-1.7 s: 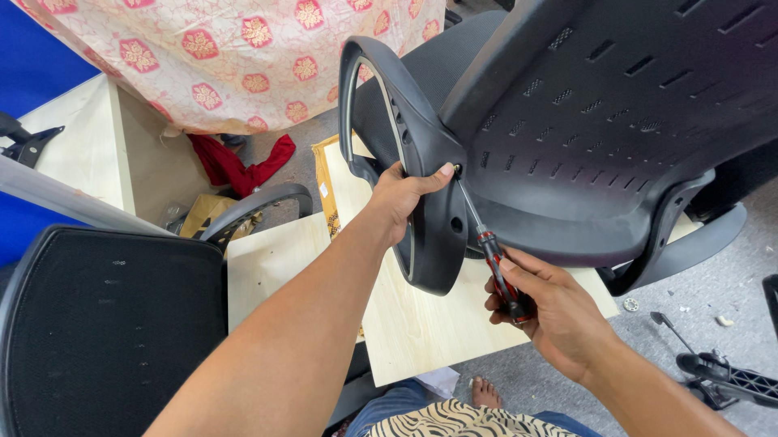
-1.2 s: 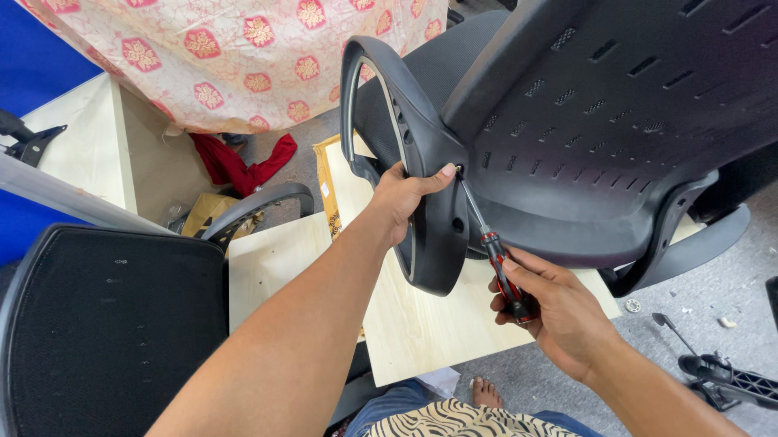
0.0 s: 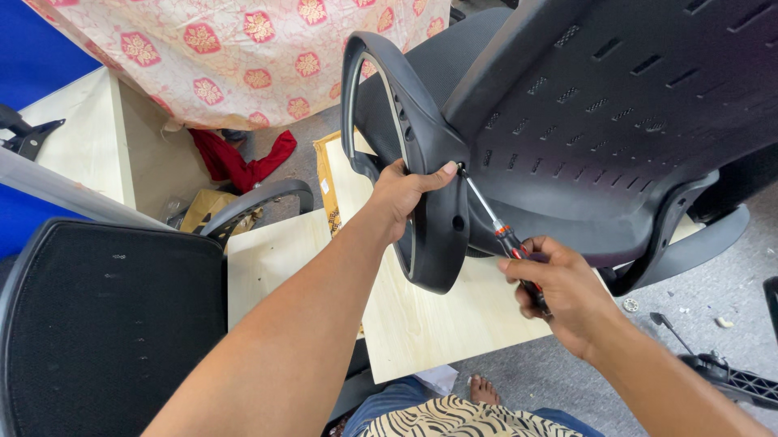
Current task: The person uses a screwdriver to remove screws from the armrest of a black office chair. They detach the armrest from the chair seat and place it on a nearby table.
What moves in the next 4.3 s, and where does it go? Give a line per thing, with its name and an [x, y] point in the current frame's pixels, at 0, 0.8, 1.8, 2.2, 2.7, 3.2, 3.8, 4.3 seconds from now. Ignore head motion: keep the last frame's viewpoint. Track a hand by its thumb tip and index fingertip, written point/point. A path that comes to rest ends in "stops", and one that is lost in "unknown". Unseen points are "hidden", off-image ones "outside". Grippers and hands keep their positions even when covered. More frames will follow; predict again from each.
red and black screwdriver: [507, 240] [524, 298] [497, 267] [502, 261] [499, 263] stops
left hand: [453, 168]/[431, 168] [446, 162]/[424, 187] [447, 158]/[424, 179] [448, 159]/[429, 178] [444, 158]/[426, 175] [442, 161]/[427, 180] [442, 162]/[419, 180] [441, 160]/[415, 180]
right hand: [503, 263]/[514, 262] [528, 312]/[519, 322] [503, 283]/[494, 289] [511, 269]/[496, 270] [508, 279]/[495, 264] [501, 276]/[492, 266] [503, 276]/[493, 280] [507, 283]/[494, 273]

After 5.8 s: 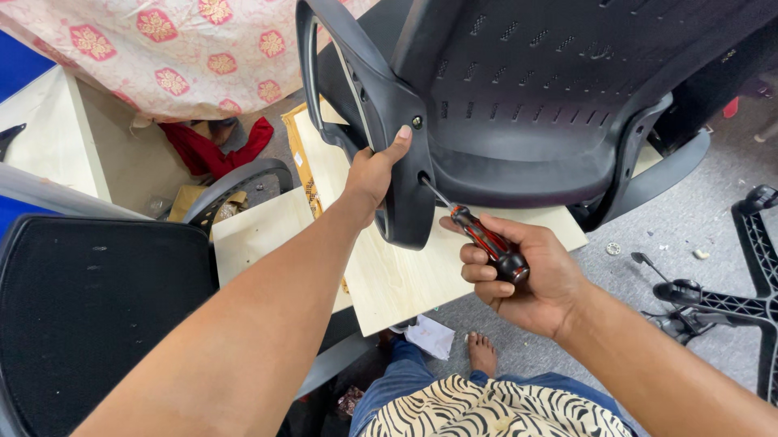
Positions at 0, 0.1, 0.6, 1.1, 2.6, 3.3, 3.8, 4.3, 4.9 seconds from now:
red and black screwdriver: [466, 221] [467, 221] [470, 228] [477, 211] [490, 198] [463, 237] [469, 225] [462, 235] [467, 228]
right hand: [487, 217]/[449, 227] [486, 215]/[451, 232] [493, 232]/[492, 264] [485, 229]/[510, 224] [532, 202]/[529, 185] [470, 271]/[467, 272] [481, 247]/[481, 262] [458, 262]/[471, 274] [471, 260]/[485, 276]

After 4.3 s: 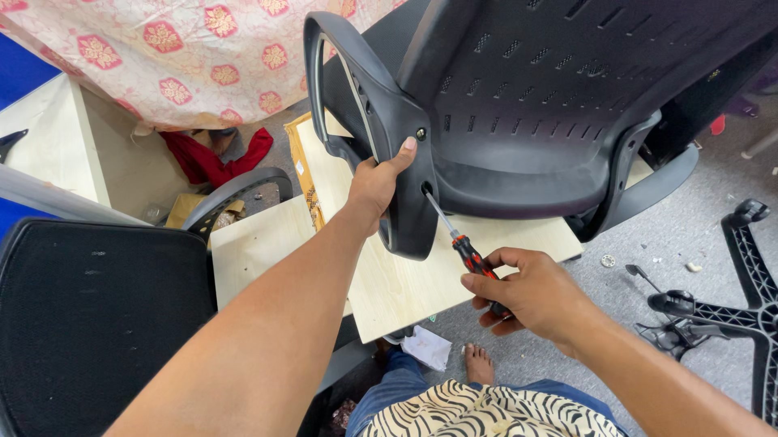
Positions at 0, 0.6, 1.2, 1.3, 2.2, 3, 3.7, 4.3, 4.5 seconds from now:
red and black screwdriver: [464, 248] [469, 241] [479, 221] [476, 221] [470, 238] [474, 234] [481, 239] [471, 238] [471, 242]
right hand: [460, 275]/[473, 286] [473, 273]/[486, 288] [488, 243]/[510, 239] [522, 221]/[514, 224] [499, 244]/[487, 270] [483, 259]/[494, 236] [531, 256]/[521, 257] [508, 257]/[502, 259] [528, 267]/[498, 275]

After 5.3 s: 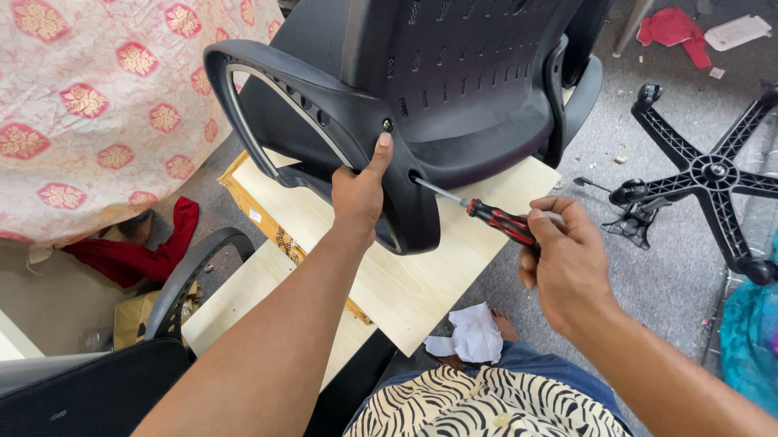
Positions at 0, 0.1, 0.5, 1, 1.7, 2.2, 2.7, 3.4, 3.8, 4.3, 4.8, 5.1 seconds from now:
red and black screwdriver: [479, 210] [486, 200] [486, 200] [488, 206] [475, 219] [524, 217] [526, 153] [499, 112] [499, 130] [483, 131] [356, 166] [330, 170]
black plastic loop armrest: [340, 130] [340, 130] [340, 130] [340, 130] [340, 130] [340, 130] [331, 129] [343, 166] [347, 168] [333, 177] [289, 227] [274, 240]
black office chair seat with slotted backrest: [447, 61] [447, 61] [447, 61] [447, 61] [447, 61] [447, 61] [447, 61] [470, 48] [474, 43] [468, 31] [444, 68] [444, 68]
brass-coloured screw: [387, 124] [387, 124] [387, 124] [387, 124] [387, 124] [387, 124] [387, 124] [388, 164] [383, 159] [363, 160] [301, 189] [287, 204]
brass-coloured screw: [415, 176] [415, 176] [416, 173] [417, 175] [420, 170] [412, 168] [412, 168] [412, 215] [403, 213] [379, 219] [326, 259] [312, 276]
left hand: [388, 136]/[380, 165] [389, 137]/[380, 165] [389, 136]/[377, 165] [389, 136]/[379, 163] [390, 131]/[376, 165] [387, 131]/[381, 148] [387, 148]/[356, 178] [379, 184]/[372, 217] [368, 181]/[363, 210] [339, 179]/[351, 197] [276, 215]/[310, 228] [261, 228]/[303, 236]
right hand: [535, 213]/[532, 210] [526, 225]/[534, 205] [537, 214]/[533, 204] [541, 214]/[543, 203] [526, 204]/[497, 227] [512, 224]/[515, 229] [497, 178]/[513, 191] [499, 133]/[492, 97] [504, 149]/[499, 131] [476, 163]/[475, 164] [344, 180]/[330, 194] [312, 169]/[320, 192]

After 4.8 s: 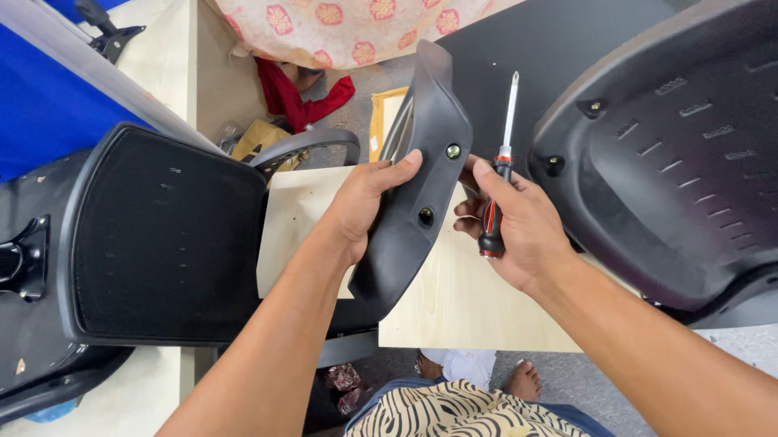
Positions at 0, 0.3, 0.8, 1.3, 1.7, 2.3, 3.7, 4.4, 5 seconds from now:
red and black screwdriver: [503, 164] [484, 152] [475, 148] [488, 160] [503, 165] [540, 158] [344, 183] [321, 231] [328, 234]
black plastic loop armrest: [419, 170] [410, 170] [407, 184] [423, 199] [431, 200] [456, 195] [310, 196] [250, 209] [281, 245]
brass-coloured screw: [453, 151] [438, 153] [430, 157] hidden hidden hidden hidden hidden hidden
brass-coloured screw: [425, 215] [408, 219] [409, 223] [432, 232] [450, 239] [475, 248] hidden hidden hidden
left hand: [417, 152]/[427, 180] [401, 154]/[418, 181] [427, 163]/[418, 134] [455, 180]/[440, 172] [474, 166]/[456, 167] [349, 182]/[352, 203] [290, 135]/[314, 191] [251, 229]/[248, 220] [278, 267]/[277, 263]
right hand: [485, 168]/[463, 168] [471, 141]/[461, 162] [458, 137]/[458, 157] [475, 150]/[464, 162] [487, 158]/[473, 170] [508, 183]/[532, 182] [332, 226]/[324, 196] [313, 257]/[302, 235] [318, 257]/[314, 238]

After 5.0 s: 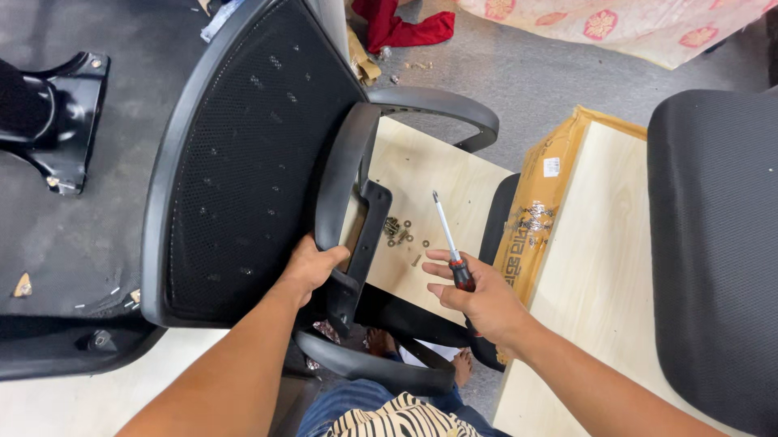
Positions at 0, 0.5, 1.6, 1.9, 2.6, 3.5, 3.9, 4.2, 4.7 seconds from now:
red and black screwdriver: [458, 266] [457, 264] [619, 335] outside outside outside [648, 381] [602, 325] [600, 306]
left hand: [347, 250]/[338, 237] [351, 247]/[324, 246] [409, 237]/[407, 235] [581, 273]/[578, 276] outside [730, 280]/[739, 269] [468, 290]/[463, 280] [433, 290]/[431, 284] [416, 262]/[412, 255]
right hand: [437, 292]/[430, 255] [438, 288]/[431, 256] [585, 341]/[580, 322] outside outside outside [627, 386]/[642, 414] [586, 332]/[598, 356] [582, 310]/[594, 333]

